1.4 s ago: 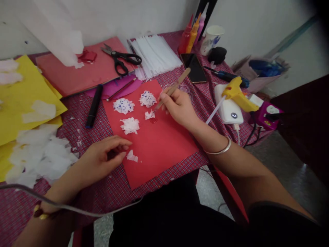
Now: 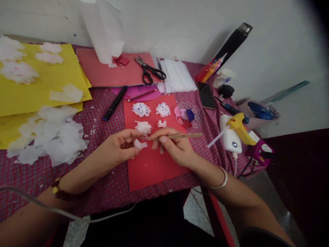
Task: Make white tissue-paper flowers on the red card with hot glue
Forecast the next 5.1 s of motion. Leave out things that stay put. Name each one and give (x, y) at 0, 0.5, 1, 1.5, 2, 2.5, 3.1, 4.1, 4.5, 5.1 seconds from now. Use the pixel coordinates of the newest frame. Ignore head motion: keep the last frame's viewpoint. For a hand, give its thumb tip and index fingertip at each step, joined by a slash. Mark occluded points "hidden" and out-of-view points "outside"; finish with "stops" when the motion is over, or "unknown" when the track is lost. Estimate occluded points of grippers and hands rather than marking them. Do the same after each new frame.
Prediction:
wooden craft stick: (173, 137) (170, 139) (171, 139) (173, 133) (174, 134) (170, 134) (169, 133) (171, 132) (168, 144) (171, 143)
small white tissue piece: (140, 144) (141, 144) (139, 141) (138, 140) (138, 141) (137, 141) (139, 138) (141, 139) (144, 143) (150, 142)
left hand: (143, 150)/(145, 139) (143, 150)/(146, 138) (141, 146)/(145, 136) (141, 140)/(143, 134) (139, 139)/(142, 135) (144, 147)/(145, 137) (142, 144)/(148, 133) (140, 146)/(145, 123) (145, 150)/(148, 123) (149, 145)/(146, 145)
right hand: (160, 139)/(152, 141) (158, 143)/(150, 147) (157, 142)/(149, 144) (162, 136)/(154, 135) (160, 136)/(153, 138) (158, 137)/(151, 139) (158, 135)/(151, 138) (157, 131)/(153, 133) (145, 143)/(149, 143) (146, 143)/(149, 142)

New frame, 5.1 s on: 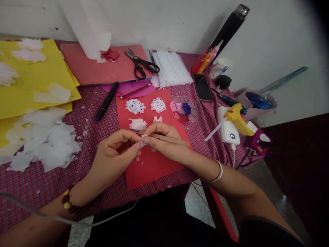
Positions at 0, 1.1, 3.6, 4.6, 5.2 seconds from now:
wooden craft stick: (167, 139) (166, 145) (155, 128) (177, 106) (186, 103)
small white tissue piece: (144, 140) (143, 141) (148, 148) (164, 119) (163, 119)
right hand: (140, 141)/(144, 140) (146, 140)/(143, 140) (143, 132)/(145, 141) (166, 111)/(166, 117) (170, 107)/(170, 114)

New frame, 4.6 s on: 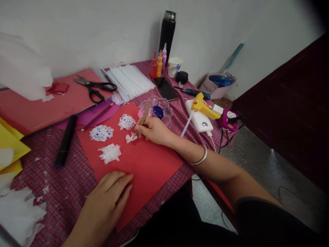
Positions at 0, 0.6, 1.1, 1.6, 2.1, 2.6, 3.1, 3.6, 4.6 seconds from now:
wooden craft stick: (143, 119) (149, 113) (140, 141) (136, 148) (138, 145) (144, 142) (141, 137) (138, 139) (152, 109)
small white tissue piece: hidden hidden hidden hidden (2, 222) (107, 153) (108, 157) (109, 159) (141, 130)
left hand: (129, 185)/(134, 177) (129, 184)/(134, 176) (101, 213)/(110, 203) outside (9, 225)/(2, 234) (116, 159)/(117, 155) (110, 167)/(116, 161) (108, 163)/(113, 162) (128, 137)/(129, 139)
right hand: (134, 127)/(137, 132) (135, 123)/(139, 129) (126, 157)/(126, 162) (121, 168)/(126, 173) (119, 158)/(116, 160) (124, 153)/(118, 155) (122, 147)/(118, 148) (120, 149)/(118, 151) (142, 112)/(142, 119)

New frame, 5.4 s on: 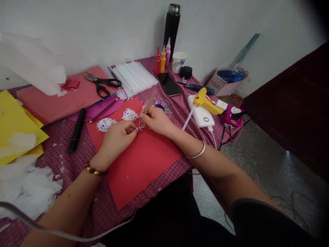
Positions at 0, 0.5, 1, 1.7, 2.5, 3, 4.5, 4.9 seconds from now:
wooden craft stick: (148, 107) (145, 111) (144, 113) (131, 136) (132, 136) (132, 135) (155, 107) (148, 107)
small white tissue piece: (141, 126) (137, 129) (135, 130) hidden hidden hidden hidden hidden
small white tissue piece: hidden hidden hidden hidden hidden (13, 194) (127, 115) (123, 114)
left hand: (135, 131)/(135, 132) (127, 128)/(131, 129) (126, 128)/(130, 127) (29, 202)/(32, 202) (13, 209)/(22, 200) (19, 192)/(19, 195) (124, 118)/(124, 114) (122, 117)/(124, 115)
right hand: (141, 114)/(142, 121) (138, 119)/(140, 124) (136, 118)/(138, 123) (120, 150)/(127, 152) (122, 149)/(127, 151) (121, 148)/(126, 150) (142, 103)/(137, 112) (138, 107)/(136, 108)

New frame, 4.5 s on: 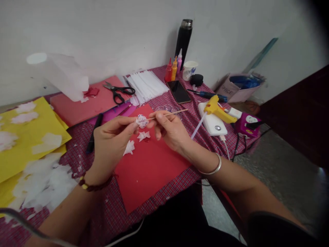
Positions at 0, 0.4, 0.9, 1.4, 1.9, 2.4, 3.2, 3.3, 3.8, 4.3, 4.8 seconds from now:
wooden craft stick: (167, 115) (161, 115) (165, 111) (158, 113) (154, 119) (157, 118) (148, 131) (148, 130) (151, 129) (156, 129) (157, 123)
small white tissue piece: (141, 121) (137, 121) (151, 126) (151, 134) (147, 134) hidden hidden hidden hidden hidden hidden
small white tissue piece: hidden hidden hidden hidden hidden hidden (61, 173) (56, 175) (88, 157) (127, 140) (125, 137)
left hand: (138, 124)/(138, 121) (136, 123)/(138, 122) (149, 137)/(150, 139) (144, 135)/(144, 137) (144, 135)/(143, 137) (100, 122)/(100, 119) (62, 179)/(65, 179) (55, 178)/(57, 179) (86, 156)/(89, 154) (130, 145)/(128, 141) (126, 136)/(126, 135)
right hand: (156, 112)/(150, 119) (152, 114)/(149, 115) (159, 108)/(158, 115) (152, 118)/(154, 124) (147, 123)/(149, 129) (147, 124)/(149, 131) (137, 138)/(141, 143) (137, 139)/(142, 144) (138, 137)/(140, 141) (141, 134)/(139, 137) (146, 125)/(142, 127)

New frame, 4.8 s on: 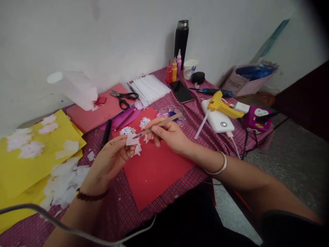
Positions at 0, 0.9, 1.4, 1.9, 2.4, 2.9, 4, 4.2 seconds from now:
wooden craft stick: (159, 125) (164, 117) (161, 122) (158, 126) (155, 130) (159, 126) (157, 129) (164, 120)
small white tissue piece: (132, 140) (145, 130) (151, 136) (149, 137) (148, 138) (149, 138) stops
left hand: (132, 138)/(132, 138) (143, 128)/(145, 127) (145, 142)/(145, 145) (144, 139)/(146, 138) (144, 139)/(145, 139) stops
right hand: (150, 127)/(147, 130) (155, 111)/(154, 122) (156, 127)/(154, 131) (154, 131)/(151, 136) (151, 135)/(148, 137) (153, 121)/(155, 128) (152, 132)/(152, 138) (155, 123)/(153, 128)

